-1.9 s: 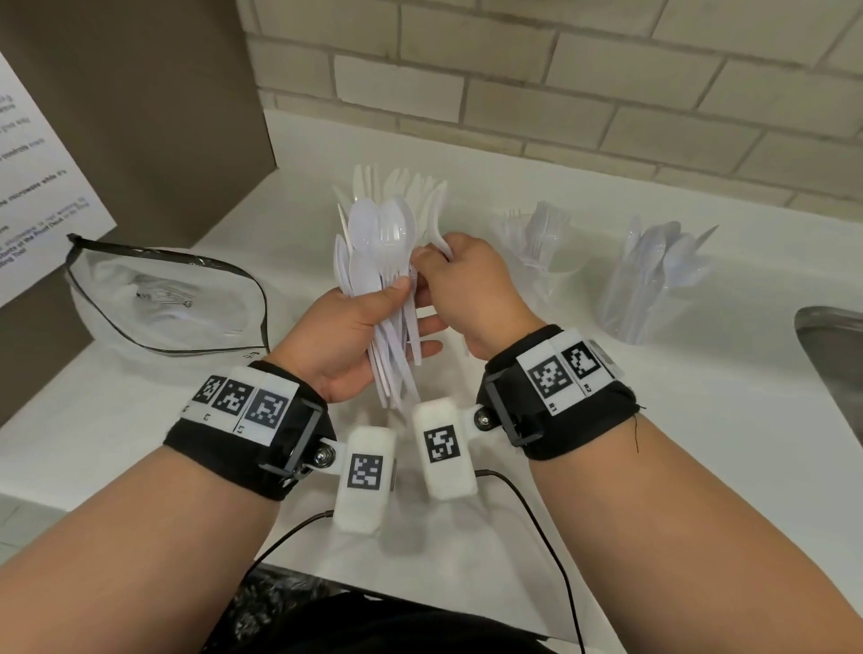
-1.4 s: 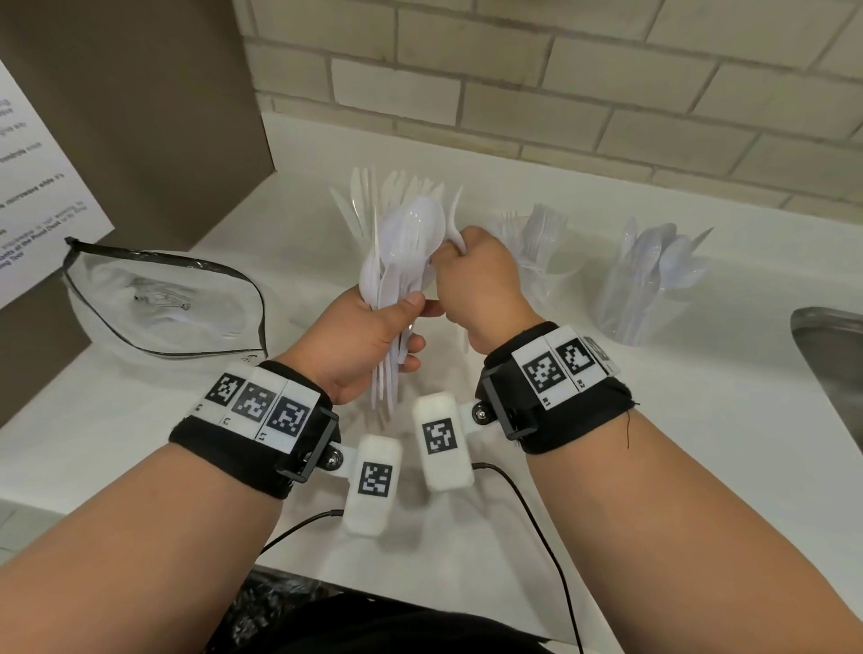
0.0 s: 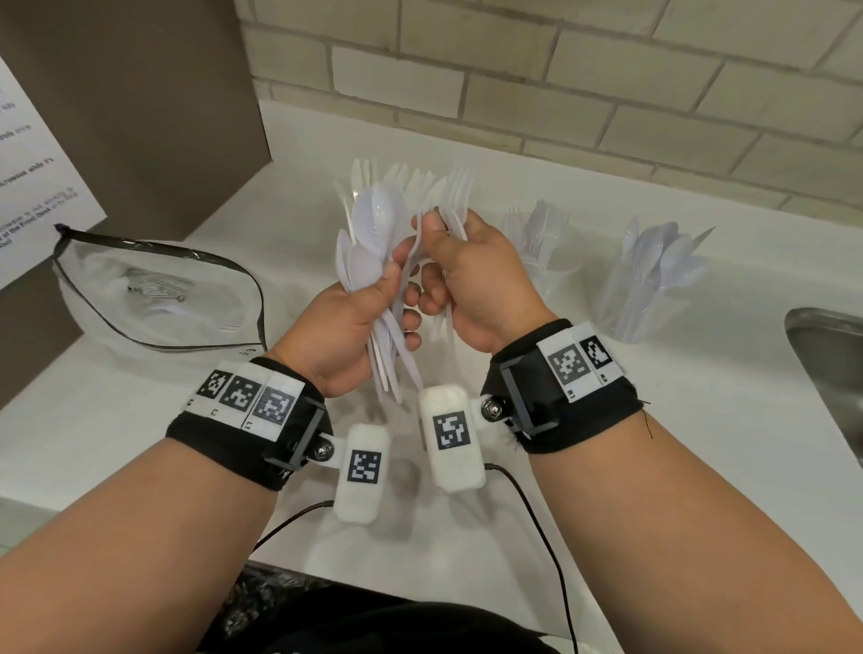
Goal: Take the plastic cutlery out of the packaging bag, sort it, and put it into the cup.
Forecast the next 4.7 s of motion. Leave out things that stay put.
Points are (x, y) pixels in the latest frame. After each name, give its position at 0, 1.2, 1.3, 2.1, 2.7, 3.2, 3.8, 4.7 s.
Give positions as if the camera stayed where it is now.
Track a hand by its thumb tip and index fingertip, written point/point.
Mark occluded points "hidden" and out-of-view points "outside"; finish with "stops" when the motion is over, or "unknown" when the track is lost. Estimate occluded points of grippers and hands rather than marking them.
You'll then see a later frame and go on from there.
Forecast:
bunch of mixed plastic cutlery: (375, 276) (393, 279) (396, 281) (465, 317) (458, 318) (464, 312) (449, 299) (340, 297)
few white plastic spoons: hidden hidden hidden (510, 268) (799, 165) hidden hidden hidden
left hand: (400, 262)/(426, 252) (425, 272)/(424, 288) (430, 272)/(429, 288) (517, 285)/(531, 303) (515, 314)/(495, 320) (500, 320)/(507, 302) (484, 293)/(500, 298) (366, 287)/(391, 294)
right hand: (429, 215)/(418, 229) (569, 174)/(598, 150) (587, 169)/(583, 152) (504, 240)/(492, 245) (831, 133)/(837, 104) (684, 236)/(670, 218) (468, 203)/(464, 219) (422, 151)/(421, 156)

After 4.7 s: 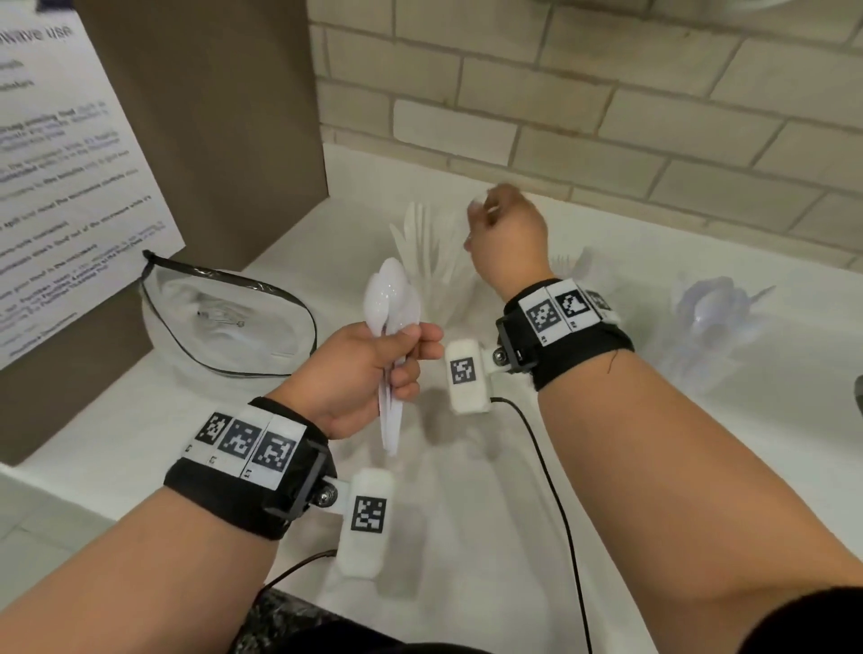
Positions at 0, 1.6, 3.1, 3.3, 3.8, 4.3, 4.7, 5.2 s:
clear zip bag with black rim: (227, 321) (227, 321) (227, 321) (227, 321) (227, 321) (227, 321) (250, 375) (253, 386)
bunch of mixed plastic cutlery: (391, 337) (580, 384) hidden hidden hidden hidden hidden hidden
bunch of mixed plastic cutlery: (227, 324) (227, 324) (227, 324) (227, 324) (227, 324) (234, 341) (240, 357) (248, 377)
left hand: (416, 329)/(440, 337) (588, 361)/(595, 404) outside outside outside (160, 410)/(175, 346) (212, 391)/(211, 398) (164, 415)/(196, 378)
right hand: (477, 201)/(474, 205) (589, 349)/(584, 329) (403, 232)/(393, 209) (243, 315)/(228, 316) (241, 354)/(245, 325) (266, 354)/(242, 343) (262, 400)/(272, 401) (268, 394)/(255, 365)

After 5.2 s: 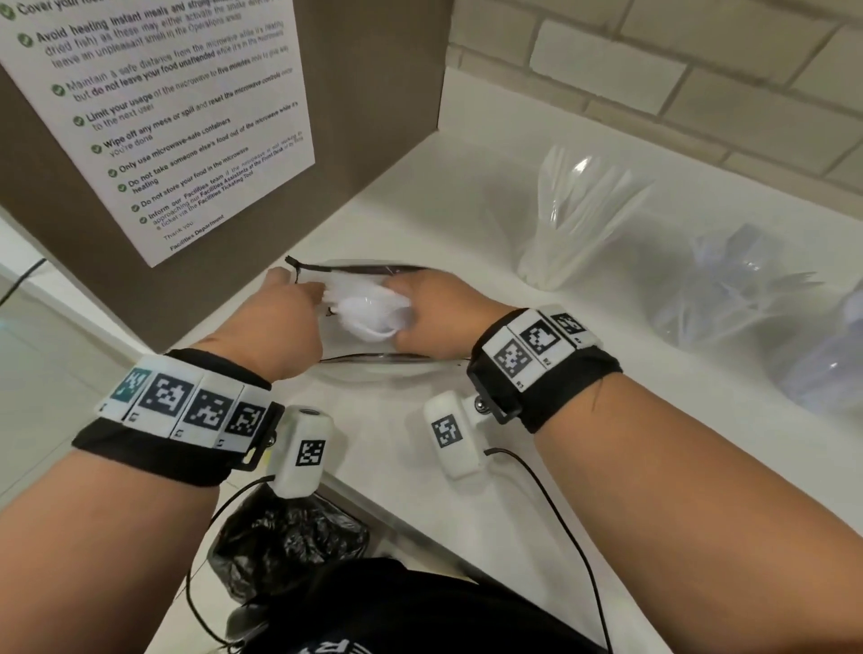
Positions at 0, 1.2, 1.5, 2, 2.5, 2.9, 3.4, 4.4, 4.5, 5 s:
clear zip bag with black rim: (364, 317) (381, 269) stops
bunch of mixed plastic cutlery: (367, 307) (709, 277) (753, 254) (673, 347) (654, 343) (643, 279) (606, 286) (619, 301) stops
left hand: (293, 330)/(318, 300) (609, 283)/(633, 388) (635, 279)/(696, 331) (803, 356)/(681, 352) (720, 357)/(701, 370) (702, 331)/(703, 330) (648, 321)/(637, 308) (655, 373)/(674, 328) (649, 376)/(675, 336) (655, 369)/(692, 331)
right hand: (393, 328)/(379, 297) (671, 262)/(695, 234) (673, 302)/(675, 257) (640, 376)/(617, 381) (664, 426)/(607, 413) (574, 418)/(604, 412) (650, 272)/(661, 264) (617, 284)/(628, 287) (628, 285)/(629, 286) (621, 272)/(622, 267)

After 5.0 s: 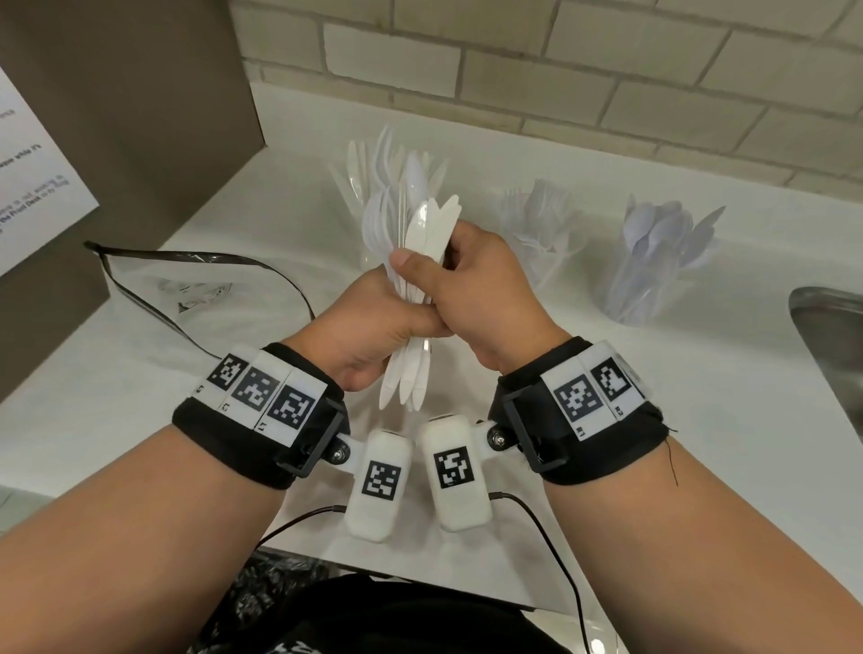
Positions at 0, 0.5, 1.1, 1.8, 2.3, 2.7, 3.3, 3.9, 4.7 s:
bunch of mixed plastic cutlery: (409, 270) (399, 270) (376, 246) (329, 258) (281, 256) (280, 258) (339, 264) (422, 297) (445, 308)
bunch of white plastic knives: hidden hidden (437, 288) (456, 267) (428, 74) hidden hidden hidden hidden
left hand: (454, 327)/(468, 285) (457, 312)/(467, 268) (416, 259)/(452, 266) (369, 268)/(378, 287) (332, 275)/(341, 282) (326, 277)/(335, 284) (375, 288)/(363, 309) (447, 333)/(427, 350) (474, 336)/(445, 370)
right hand: (394, 248)/(404, 243) (405, 239)/(409, 233) (432, 245)/(414, 237) (464, 217)/(460, 214) (402, 99)/(398, 77) (390, 149)/(373, 142) (375, 96)/(368, 126) (434, 217)/(435, 226) (510, 116)/(502, 148)

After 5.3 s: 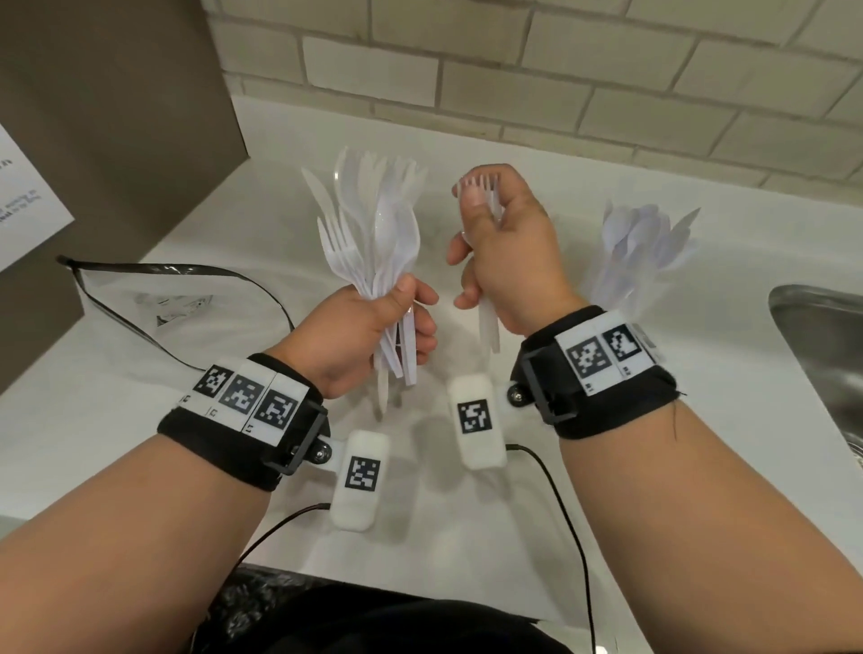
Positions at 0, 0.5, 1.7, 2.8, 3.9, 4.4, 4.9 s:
bunch of mixed plastic cutlery: (382, 276) (385, 273) (379, 252) (408, 281) (374, 265) (388, 260) (394, 258)
few white plastic forks: (484, 243) (470, 244) (438, 219) (495, 189) (613, 78) (572, 172) hidden
left hand: (416, 277)/(436, 302) (421, 275)/(425, 300) (422, 283)/(391, 272) (436, 310)/(400, 318) (388, 250)/(408, 303) (404, 245)/(414, 298) (406, 244)/(420, 296)
right hand: (466, 184)/(454, 193) (408, 241)/(423, 251) (395, 233)/(408, 250) (441, 196)/(448, 195) (573, 68)/(576, 60) (519, 182)/(535, 165) (568, 127)/(582, 126)

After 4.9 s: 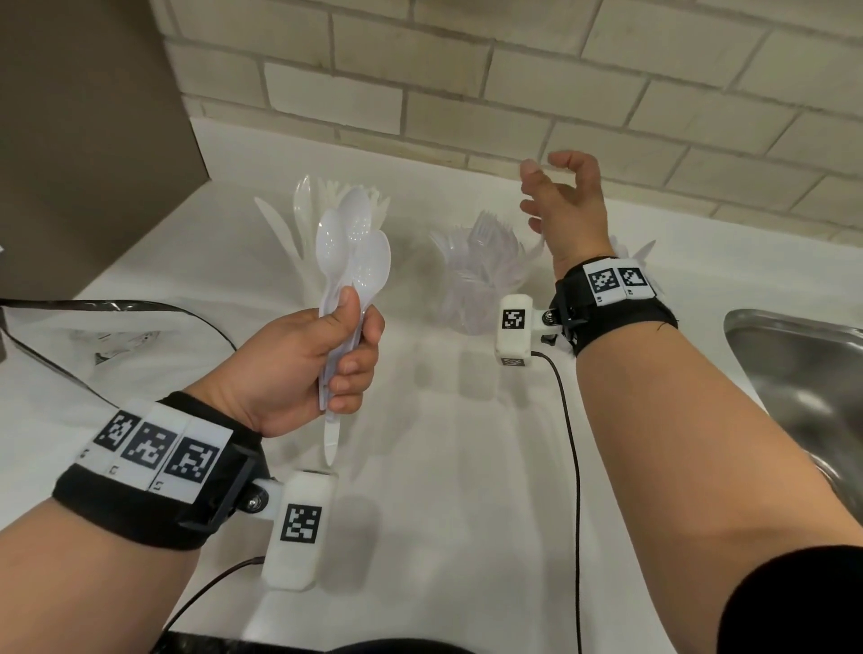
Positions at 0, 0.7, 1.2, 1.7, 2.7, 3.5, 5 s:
bunch of mixed plastic cutlery: (345, 299) (371, 304) (367, 321) (374, 334) hidden hidden hidden
few white plastic spoons: hidden hidden (458, 252) (449, 265) (588, 199) hidden hidden
white plastic knife: hidden hidden hidden hidden (360, 358) (271, 151) hidden
left hand: (358, 285)/(374, 338) (390, 292)/(417, 348) (392, 317)/(429, 358) (407, 320)/(399, 372) (374, 315)/(406, 336) (290, 154)/(299, 145) unknown
right hand: (525, 164)/(539, 162) (385, 284)/(376, 325) (464, 209)/(432, 228) (415, 245)/(413, 256) (578, 170)/(585, 165) (633, 231)/(622, 214) unknown

